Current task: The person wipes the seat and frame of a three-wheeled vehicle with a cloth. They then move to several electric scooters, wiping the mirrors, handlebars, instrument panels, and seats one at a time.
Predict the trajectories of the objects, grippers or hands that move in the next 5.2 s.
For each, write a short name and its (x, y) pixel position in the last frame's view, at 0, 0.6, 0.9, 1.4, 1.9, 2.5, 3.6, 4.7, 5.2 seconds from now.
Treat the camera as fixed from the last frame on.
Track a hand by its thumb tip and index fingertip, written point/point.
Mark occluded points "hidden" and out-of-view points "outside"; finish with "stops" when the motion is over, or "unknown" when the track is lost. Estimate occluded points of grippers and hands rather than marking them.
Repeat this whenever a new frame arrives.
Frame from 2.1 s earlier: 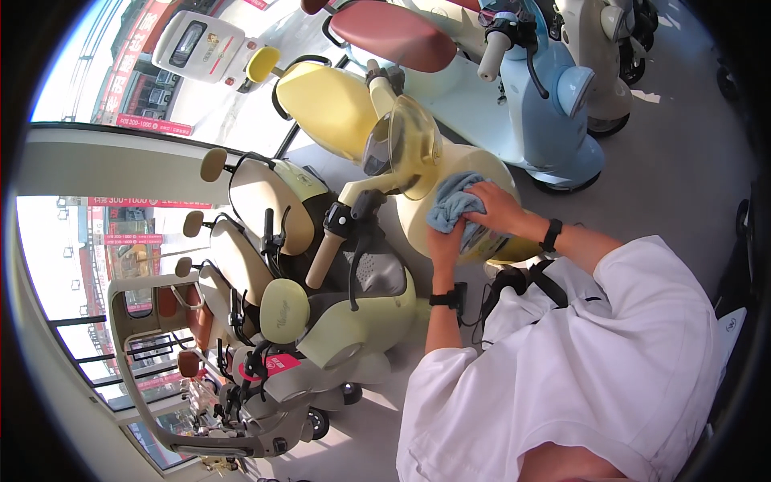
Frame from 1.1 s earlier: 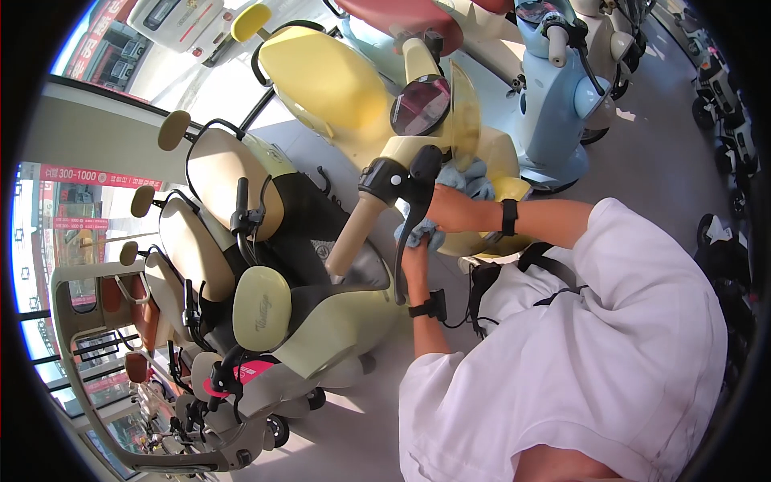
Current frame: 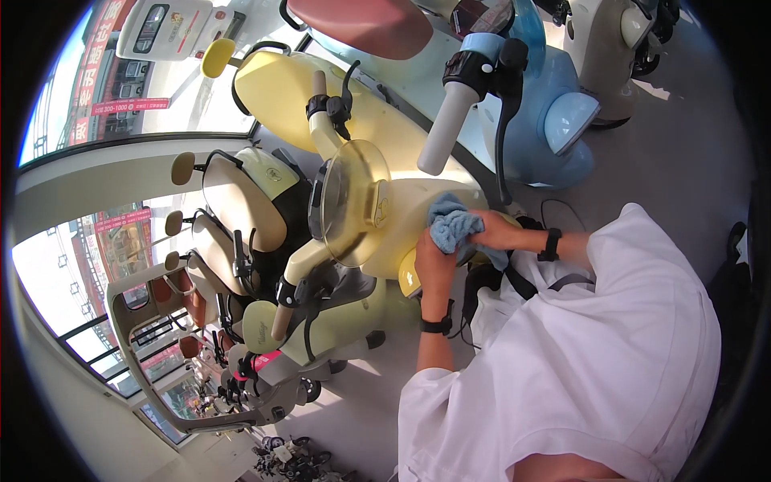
light blue cloth: (454, 227) (408, 195) (405, 192) (407, 195) (406, 198) (399, 265) (468, 258) (530, 119) (544, 111)
left hand: (455, 239)/(440, 223) (425, 207)/(398, 201) (424, 202)/(400, 197) (425, 207)/(400, 201) (424, 210)/(400, 202) (399, 289)/(392, 282) (470, 265)/(452, 252) (532, 139)/(522, 130) (549, 129)/(538, 113)
right hand: (466, 242)/(459, 225) (424, 203)/(414, 189) (423, 199)/(413, 188) (427, 205)/(414, 192) (423, 200)/(412, 189) (408, 293)/(393, 270) (478, 264)/(472, 242) (541, 135)/(530, 108) (554, 132)/(549, 103)

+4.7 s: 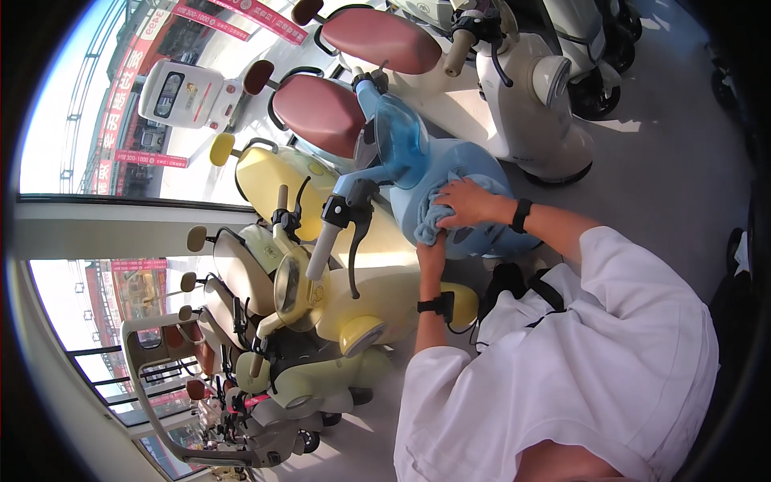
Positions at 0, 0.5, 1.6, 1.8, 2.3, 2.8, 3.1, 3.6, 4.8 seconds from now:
light blue cloth: (438, 211) (449, 203) (435, 232) (460, 189) (451, 161) (454, 165) (417, 149) (413, 132) (403, 161)
left hand: (443, 228)/(437, 220) (454, 218)/(445, 205) (445, 247)/(433, 239) (462, 199)/(444, 192) (458, 162)/(439, 152) (462, 174)/(444, 159) (429, 168)/(403, 150) (429, 146)/(421, 128) (420, 179)/(396, 165)
right hand: (443, 226)/(438, 202) (458, 220)/(454, 193) (455, 223)/(439, 222) (477, 181)/(459, 171) (459, 155)/(448, 149) (461, 162)/(447, 152) (439, 161)/(412, 133) (435, 161)/(426, 136) (424, 161)/(402, 142)

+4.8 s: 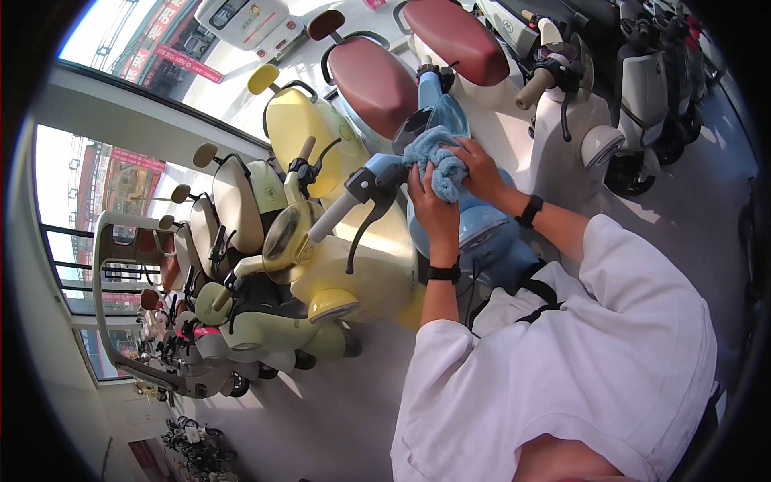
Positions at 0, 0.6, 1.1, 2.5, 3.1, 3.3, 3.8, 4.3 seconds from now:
light blue cloth: (438, 161) (466, 171) (459, 181) (441, 147) (465, 217) (466, 225) (482, 228) (554, 218)
left hand: (447, 184)/(432, 163) (467, 177)/(450, 156) (462, 191)/(445, 175) (440, 159)/(417, 144) (462, 230)/(450, 216) (470, 238)/(456, 225) (488, 250)/(478, 235) (555, 234)/(547, 216)
right hand: (457, 170)/(445, 144) (479, 181)/(472, 158) (475, 188)/(465, 167) (448, 154)/(437, 126) (480, 222)/(472, 207) (486, 232)/(476, 213) (499, 244)/(494, 223) (564, 224)/(562, 207)

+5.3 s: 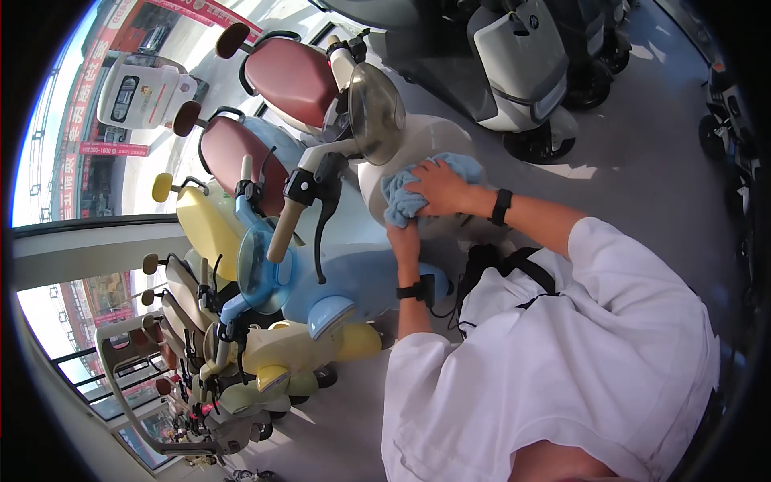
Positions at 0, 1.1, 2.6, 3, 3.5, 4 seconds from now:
light blue cloth: (412, 193) (370, 99) (426, 191) (472, 211) (552, 110) (519, 15)
left hand: (414, 210)/(409, 199) (388, 120)/(371, 94) (437, 219)/(417, 212) (477, 229)/(461, 220) (555, 129)/(544, 107) (532, 43)/(524, 20)
right hand: (422, 209)/(409, 185) (394, 121)/(381, 90) (445, 202)/(426, 192) (484, 210)/(472, 203) (563, 117)/(554, 100) (536, 35)/(531, 9)

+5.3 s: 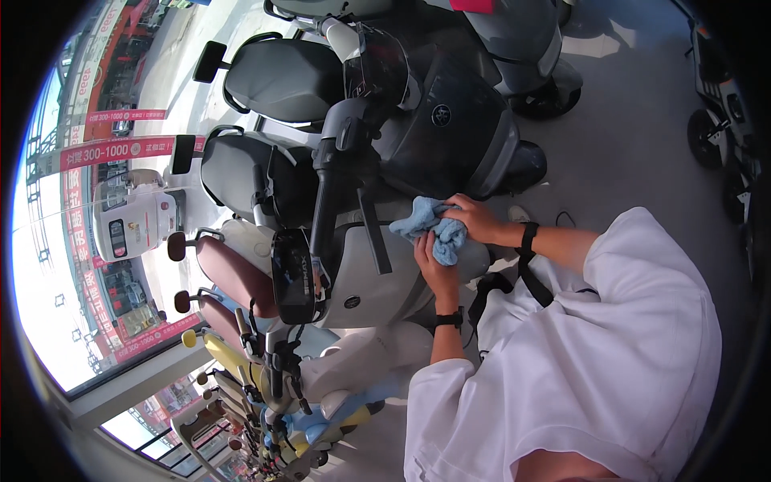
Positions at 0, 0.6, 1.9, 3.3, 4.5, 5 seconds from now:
light blue cloth: (434, 228) (424, 160) (446, 132) outside (508, 1) outside
left hand: (446, 248)/(430, 231) (427, 182)/(403, 164) (466, 157)/(446, 135) (505, 13)/outside (532, 26)/outside outside
right hand: (454, 227)/(442, 216) (446, 173)/(429, 158) (472, 134)/(455, 117) (528, 16)/outside (531, 3)/outside outside

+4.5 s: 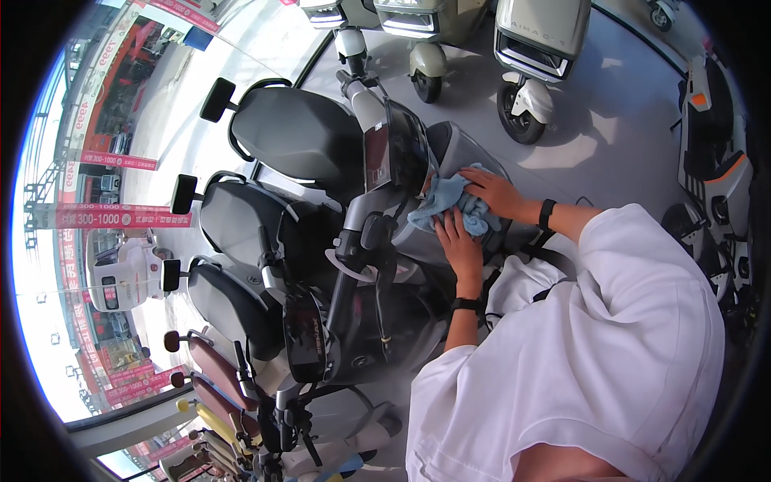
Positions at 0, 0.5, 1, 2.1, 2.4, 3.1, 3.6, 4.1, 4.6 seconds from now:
light blue cloth: (452, 204) (457, 155) (476, 162) (384, 106) (369, 102) (361, 94) (362, 79) (297, 79) (253, 101)
left hand: (473, 233)/(456, 207) (478, 165)/(453, 149) (485, 173)/(465, 161) (410, 110)/(381, 110) (396, 99)/(364, 98) (374, 80)/(348, 87) (369, 70)/(350, 80) (308, 65)/(295, 82) (266, 92)/(249, 98)
right hand: (479, 200)/(465, 191) (462, 149)/(448, 138) (493, 155)/(471, 153) (397, 104)/(373, 98) (385, 92)/(362, 95) (376, 83)/(355, 93) (364, 75)/(357, 85) (302, 74)/(290, 89) (259, 91)/(241, 101)

